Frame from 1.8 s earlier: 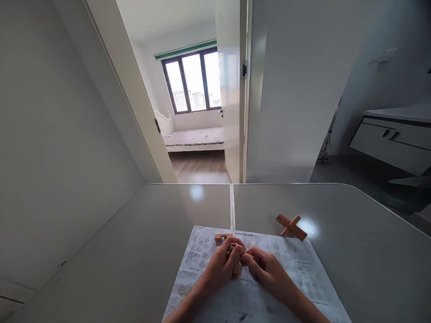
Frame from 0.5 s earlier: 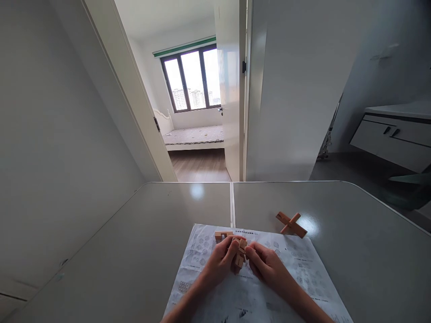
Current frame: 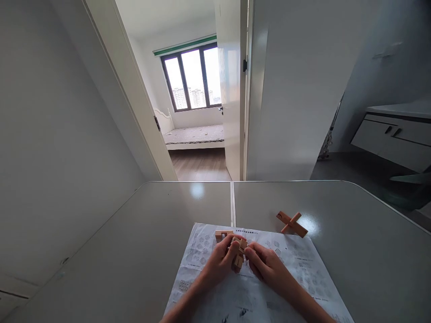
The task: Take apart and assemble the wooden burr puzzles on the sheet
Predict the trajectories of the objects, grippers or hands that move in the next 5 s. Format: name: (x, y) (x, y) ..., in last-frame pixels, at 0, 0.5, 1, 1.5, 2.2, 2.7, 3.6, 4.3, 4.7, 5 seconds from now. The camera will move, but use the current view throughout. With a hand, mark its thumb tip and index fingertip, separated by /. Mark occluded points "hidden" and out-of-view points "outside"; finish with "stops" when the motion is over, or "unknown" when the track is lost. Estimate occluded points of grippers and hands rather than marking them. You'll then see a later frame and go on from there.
light wooden burr puzzle: (239, 253) (239, 253) (239, 253) (240, 254) (241, 257) (241, 257) (238, 266) (244, 252) (245, 253) (246, 256)
left hand: (237, 240)/(246, 244) (239, 241)/(246, 246) (239, 241)/(245, 246) (240, 243)/(245, 248) (243, 244)/(249, 250) (243, 245)/(241, 260) (244, 248)/(235, 264) (243, 242)/(241, 254) (254, 270)/(250, 240) (261, 294)/(255, 247)
right hand: (245, 249)/(252, 266) (247, 248)/(252, 272) (246, 249)/(243, 255) (245, 249)/(242, 254) (243, 255)/(246, 264) (245, 255)/(244, 266) (244, 256)/(244, 269) (252, 244)/(252, 256) (250, 245)/(251, 260) (251, 246)/(247, 258)

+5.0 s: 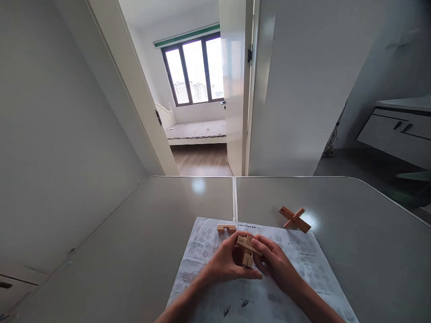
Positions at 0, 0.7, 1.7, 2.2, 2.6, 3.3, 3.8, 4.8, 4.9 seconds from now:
light wooden burr puzzle: (248, 249) (222, 224) (238, 234) (222, 221) (226, 224) (229, 226) (233, 228) (240, 238) (242, 241)
notched wooden puzzle bar: (226, 228) (226, 228) (235, 233) (239, 236) (239, 238) (253, 229) (246, 235) (249, 246) (250, 246)
left hand: (263, 286)/(257, 241) (231, 235)/(228, 220) (251, 256)/(243, 228) (230, 226)/(228, 217) (235, 230)/(234, 221) (239, 233)/(237, 223) (246, 242)/(237, 220) (251, 252)/(244, 229) (252, 255)/(245, 230)
right hand: (253, 240)/(249, 252) (255, 237)/(250, 250) (243, 252)/(241, 248) (247, 250)/(243, 241) (250, 247)/(237, 231) (248, 248)/(242, 229) (254, 239)/(247, 233) (253, 236)/(249, 235) (253, 236)/(250, 235)

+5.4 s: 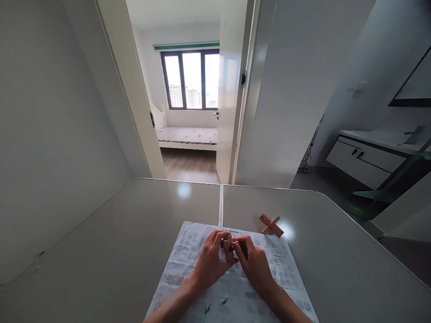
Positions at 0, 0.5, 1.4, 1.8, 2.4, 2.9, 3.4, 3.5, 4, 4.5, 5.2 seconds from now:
light wooden burr puzzle: (228, 247) (229, 248) (227, 244) (229, 244) (230, 246) (228, 248) (249, 226) (252, 226) (255, 228) (258, 229) (259, 229)
left hand: (234, 256)/(233, 237) (230, 252)/(233, 239) (238, 259)/(231, 236) (240, 264)/(234, 239) (237, 271)/(235, 239) (239, 276)/(234, 240) (228, 239)/(227, 228) (228, 239)/(228, 230) (229, 238)/(229, 233) stops
right hand: (235, 244)/(235, 245) (234, 247)/(234, 247) (239, 240)/(236, 240) (233, 246)/(231, 248) (233, 247)/(229, 256) (234, 243)/(234, 261) (249, 229)/(245, 237) (251, 228)/(248, 234) (254, 228)/(251, 235) (255, 227)/(252, 235) (248, 229)/(247, 236)

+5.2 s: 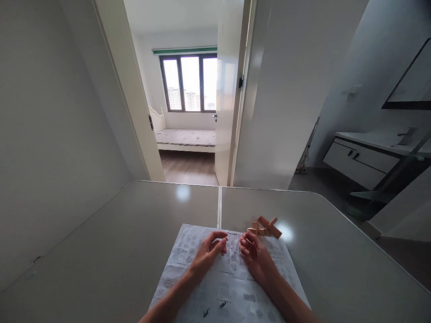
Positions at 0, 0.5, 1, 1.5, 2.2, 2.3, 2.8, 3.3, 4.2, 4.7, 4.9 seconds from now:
right hand: (246, 231)/(246, 238) (239, 237)/(240, 245) (234, 243)/(234, 253) (233, 243)/(234, 254) (233, 243)/(233, 254) (233, 243)/(233, 253) (233, 243)/(234, 254) (233, 243)/(234, 254) (232, 243)/(233, 254) (240, 236)/(243, 252) (252, 229)/(254, 252)

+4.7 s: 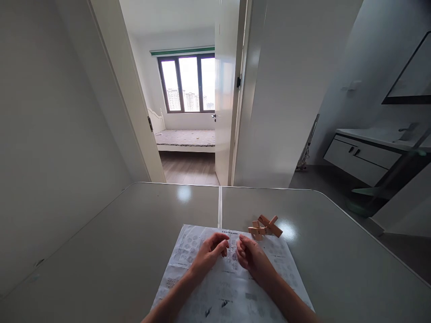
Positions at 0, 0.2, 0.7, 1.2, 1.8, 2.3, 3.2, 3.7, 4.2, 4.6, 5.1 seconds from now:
reddish wooden cross puzzle: (270, 225) (270, 225) (270, 225) (270, 225) (269, 225) (270, 224) (276, 226) (251, 239) (237, 253) (231, 246) (227, 239)
left hand: (229, 241)/(230, 241) (230, 240)/(230, 241) (229, 242)/(231, 242) (229, 242)/(230, 242) (229, 242)/(230, 243) (229, 243)/(231, 243) (230, 243)/(231, 243) (230, 244)/(230, 238) (231, 273)/(237, 239) (229, 261)/(230, 231) (232, 255)/(225, 228)
right hand: (240, 235)/(244, 252) (252, 228)/(254, 251) (275, 222)/(273, 247) (275, 221)/(266, 230) (274, 222)/(268, 225) (272, 221)/(270, 227) (267, 221)/(266, 235) (238, 250)/(237, 259) (228, 268)/(221, 270) (225, 261)/(227, 271) (239, 239)/(241, 255)

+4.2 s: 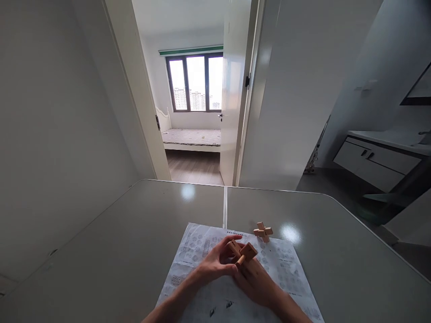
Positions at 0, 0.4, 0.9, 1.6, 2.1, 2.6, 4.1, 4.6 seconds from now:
reddish wooden cross puzzle: (243, 254) (238, 246) (234, 239) (234, 240) (235, 241) (234, 242) (238, 243) (239, 239)
left hand: (237, 273)/(244, 239) (235, 261)/(236, 231) (238, 255)/(231, 227) (242, 260)/(231, 228) (242, 260)/(232, 230) (233, 242)/(231, 230) (241, 256)/(237, 234) (240, 251)/(237, 235)
right hand: (233, 268)/(226, 269) (231, 260)/(232, 271) (245, 240)/(246, 255) (244, 240)/(246, 250) (246, 241)/(247, 253) (244, 240)/(246, 253) (246, 241)/(245, 252) (247, 239)/(249, 253)

